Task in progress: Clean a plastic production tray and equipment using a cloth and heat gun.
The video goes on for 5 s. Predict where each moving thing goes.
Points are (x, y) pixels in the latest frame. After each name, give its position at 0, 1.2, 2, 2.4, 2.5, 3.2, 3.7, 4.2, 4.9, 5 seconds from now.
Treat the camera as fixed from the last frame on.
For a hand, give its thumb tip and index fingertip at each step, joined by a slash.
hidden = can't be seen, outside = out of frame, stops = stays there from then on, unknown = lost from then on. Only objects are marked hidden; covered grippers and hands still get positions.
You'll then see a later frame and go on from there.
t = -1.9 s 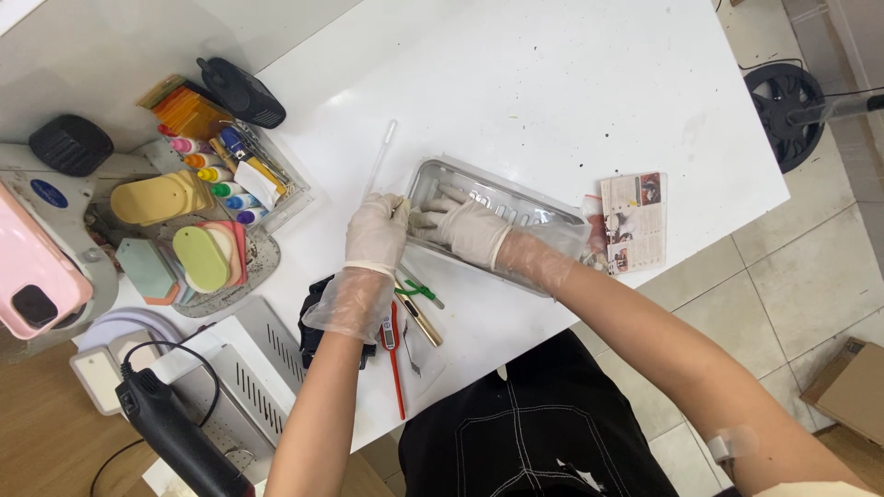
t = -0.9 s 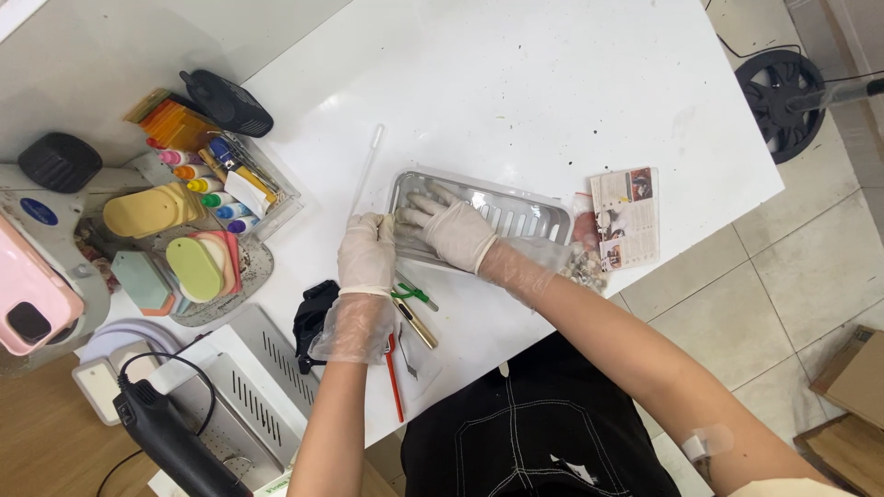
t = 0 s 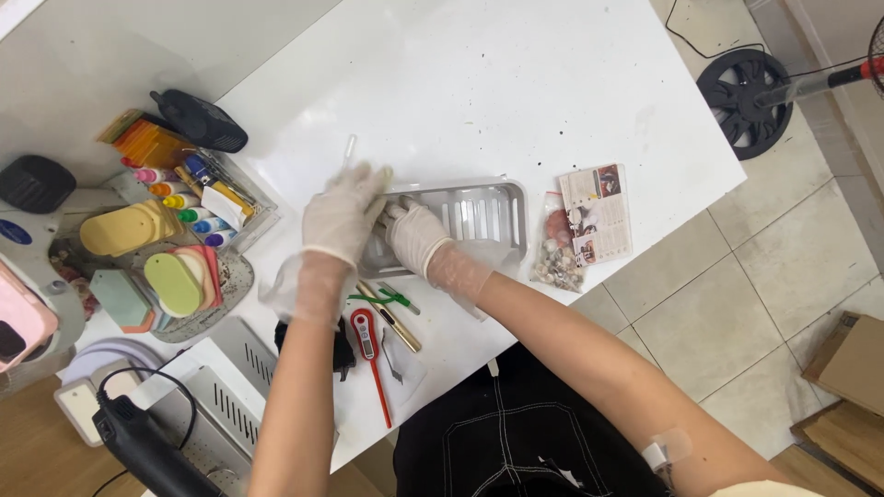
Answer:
grey slotted plastic tray: (439, 229) (445, 184) (434, 162) (437, 170) (433, 168) (425, 165) (436, 164) (450, 166) (451, 166) (450, 174)
small crumpled white cloth: (388, 214) (414, 159) (431, 98) (389, 116) (385, 118) (425, 95) (435, 114) (461, 148) (413, 107) (417, 128)
left hand: (376, 192)/(369, 160) (408, 226)/(387, 190) (420, 223)/(398, 205) (422, 229)/(404, 212) (421, 231)/(401, 213) (419, 224)/(402, 215) (414, 216)/(408, 203) (437, 225)/(417, 211) (428, 222)/(410, 212) (426, 221)/(412, 215)
right hand: (397, 242)/(379, 219) (416, 200)/(410, 157) (408, 143)/(422, 92) (404, 155)/(385, 122) (404, 155)/(380, 125) (421, 134)/(423, 86) (413, 163)/(433, 100) (437, 176)/(463, 131) (425, 157)/(412, 113) (426, 172)/(411, 128)

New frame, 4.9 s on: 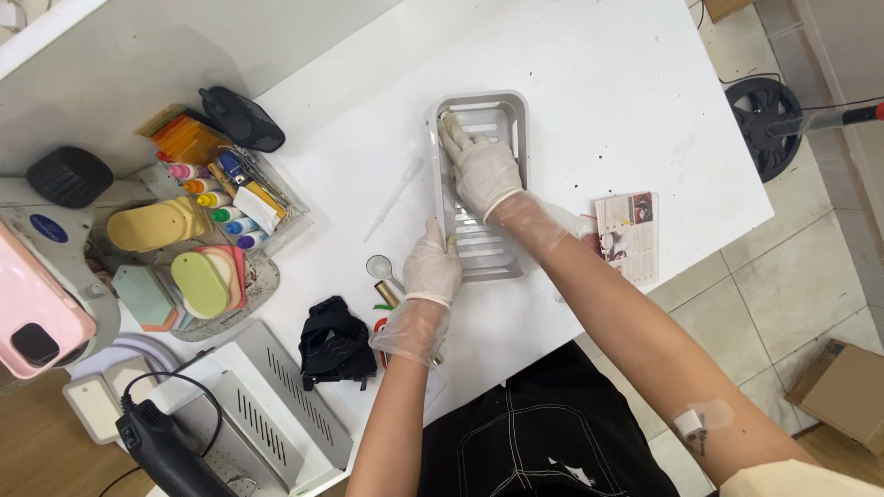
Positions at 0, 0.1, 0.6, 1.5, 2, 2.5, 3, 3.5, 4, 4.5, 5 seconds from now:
grey slotted plastic tray: (479, 186) (479, 194) (472, 198) (503, 207) (497, 206) (498, 217) (498, 216) (502, 213) (499, 208) (503, 211) (488, 220)
small crumpled white cloth: (446, 126) (449, 147) (444, 164) (473, 212) (472, 203) (473, 210) (462, 207) (476, 223) (468, 217) (465, 204) (567, 187)
left hand: (453, 241)/(434, 229) (451, 240)/(436, 232) (435, 234)/(415, 229) (457, 211)/(441, 216) (494, 286)/(418, 216) (481, 295)/(418, 206) (478, 296)/(420, 205) (477, 294)/(418, 203) (476, 295)/(417, 202) (477, 299)/(422, 203) (476, 255)/(414, 187)
right hand: (455, 177)/(445, 131) (455, 192)/(443, 146) (459, 207)/(443, 164) (472, 231)/(469, 219) (476, 217)/(463, 206) (482, 234)/(464, 227) (469, 230)/(453, 221) (478, 227)/(479, 222) (471, 228)/(468, 222) (471, 224)/(470, 220) (567, 195)/(565, 179)

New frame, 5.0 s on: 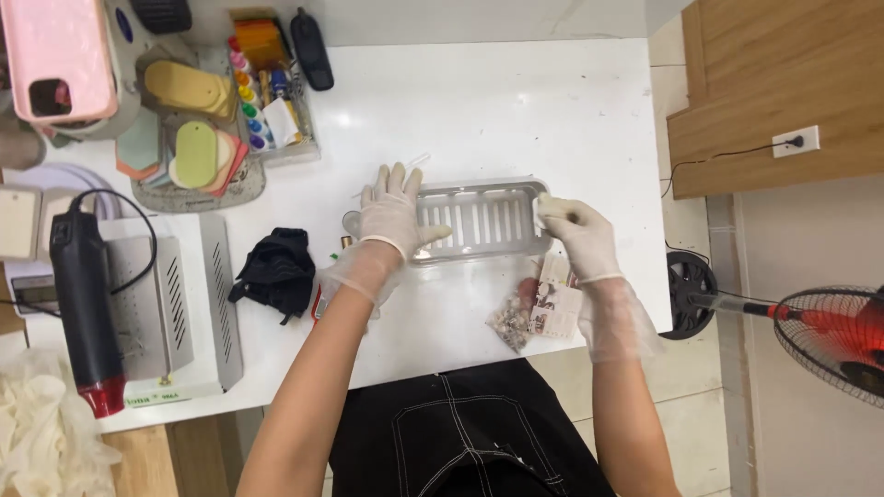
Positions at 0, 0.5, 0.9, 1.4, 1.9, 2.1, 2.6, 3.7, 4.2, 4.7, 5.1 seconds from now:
grey slotted plastic tray: (470, 221) (502, 226) (457, 215) (411, 205) (426, 179) (433, 179) (478, 185) (484, 162) (487, 198) (462, 322) (423, 329)
small crumpled white cloth: (541, 214) (626, 263) (597, 197) (442, 284) (402, 348) (436, 263) (434, 233) (480, 204) (678, 328) (611, 437) (601, 284)
left hand: (449, 247)/(421, 171) (442, 219)/(443, 213) (450, 268)/(458, 248) (413, 295)/(432, 287) (449, 281)/(451, 266) (449, 285)/(450, 255) (469, 249)/(479, 244) (480, 220)/(464, 216) (439, 221)/(422, 192) (331, 262)/(321, 260) (275, 278)/(312, 300)
right hand: (540, 218)/(541, 210) (631, 263)/(626, 245) (595, 207)/(601, 180) (463, 299)/(431, 272) (425, 340)/(394, 329) (427, 325)/(399, 302) (448, 280)/(422, 255) (471, 241)/(475, 202) (630, 326)/(675, 317) (615, 449)/(646, 430) (597, 320)/(595, 294)

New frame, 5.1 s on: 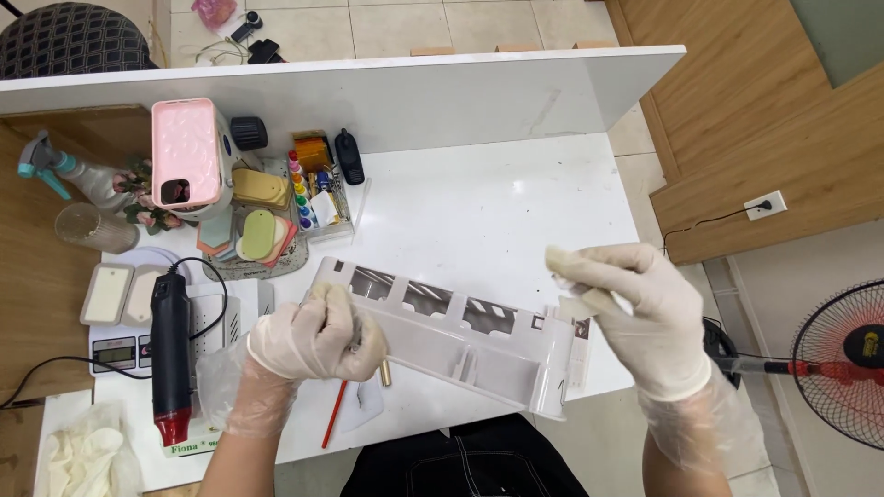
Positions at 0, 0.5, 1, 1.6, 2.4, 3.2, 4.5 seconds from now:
grey slotted plastic tray: (445, 335) (419, 346) (417, 385) (419, 365) (403, 283) (442, 275) (428, 294)
small crumpled white cloth: (566, 275) (578, 284) (512, 398) (404, 368) (490, 318) (451, 269) (487, 278)
black heat gun with red nozzle: (171, 356) (171, 356) (171, 356) (171, 356) (171, 356) (171, 356) (182, 333)
left hand: (336, 299)/(362, 313) (317, 317)/(334, 323) (342, 332)/(356, 358) (368, 356)/(369, 389) (397, 331)/(397, 325) (434, 321)/(431, 311) (201, 291)/(147, 293)
right hand: (570, 304)/(561, 279) (564, 305)/(561, 280) (527, 382)/(499, 364) (439, 370)/(412, 365) (493, 314)/(480, 307) (460, 272)/(442, 262) (487, 281)/(482, 266)

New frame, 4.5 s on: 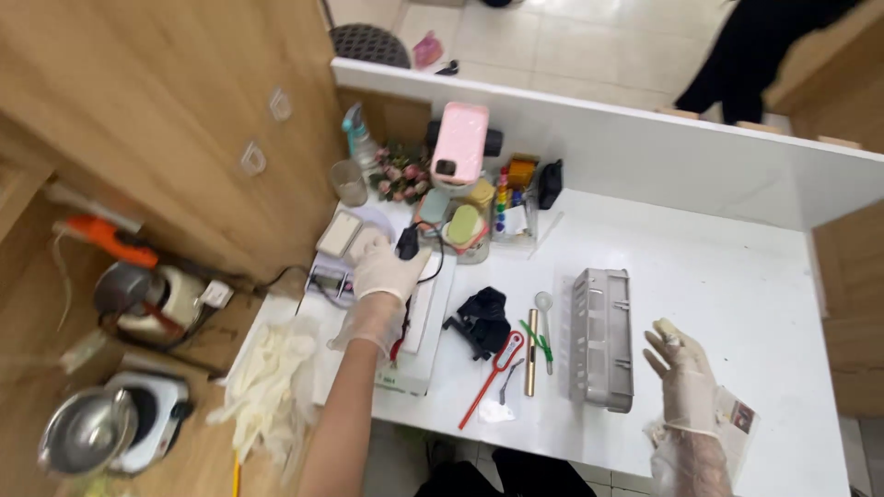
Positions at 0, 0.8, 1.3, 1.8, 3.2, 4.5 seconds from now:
small crumpled white cloth: (668, 338) (630, 344) (645, 367) (664, 377) (664, 386) (660, 385)
black heat gun with red nozzle: (401, 283) (485, 281) (556, 280) (596, 282) (586, 263) (593, 235)
right hand: (674, 339)/(662, 326) (637, 349)/(627, 340) (654, 369)/(639, 356) (670, 379)/(654, 366) (671, 388)/(662, 379) (667, 387)/(657, 376)

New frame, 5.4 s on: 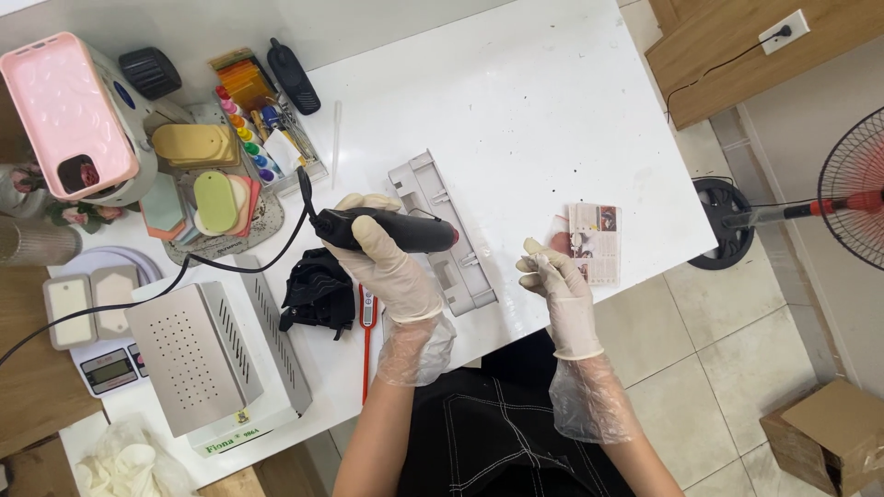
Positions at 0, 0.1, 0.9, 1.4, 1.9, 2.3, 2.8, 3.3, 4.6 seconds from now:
small crumpled white cloth: (535, 260) (534, 260) (549, 281) (553, 294) (543, 294) (543, 290) (515, 291) (496, 283) (497, 273)
black heat gun with red nozzle: (388, 232) (392, 237) (415, 303) (409, 321) (386, 346) (386, 322) (378, 306) (327, 335) (163, 346)
left hand: (360, 227)/(360, 205) (364, 235)/(364, 210) (386, 313)/(385, 275) (382, 325)/(379, 290) (358, 362)/(352, 315) (357, 328)/(352, 297) (339, 304)/(344, 283) (249, 329)/(282, 305) (179, 287)/(127, 289)
right hand: (541, 259)/(529, 248) (541, 263)/(529, 249) (553, 286)/(541, 270) (558, 295)/(546, 279) (548, 298)/(536, 280) (547, 297)/(536, 280) (519, 296)/(518, 279) (500, 293)/(490, 269) (503, 283)/(500, 264)

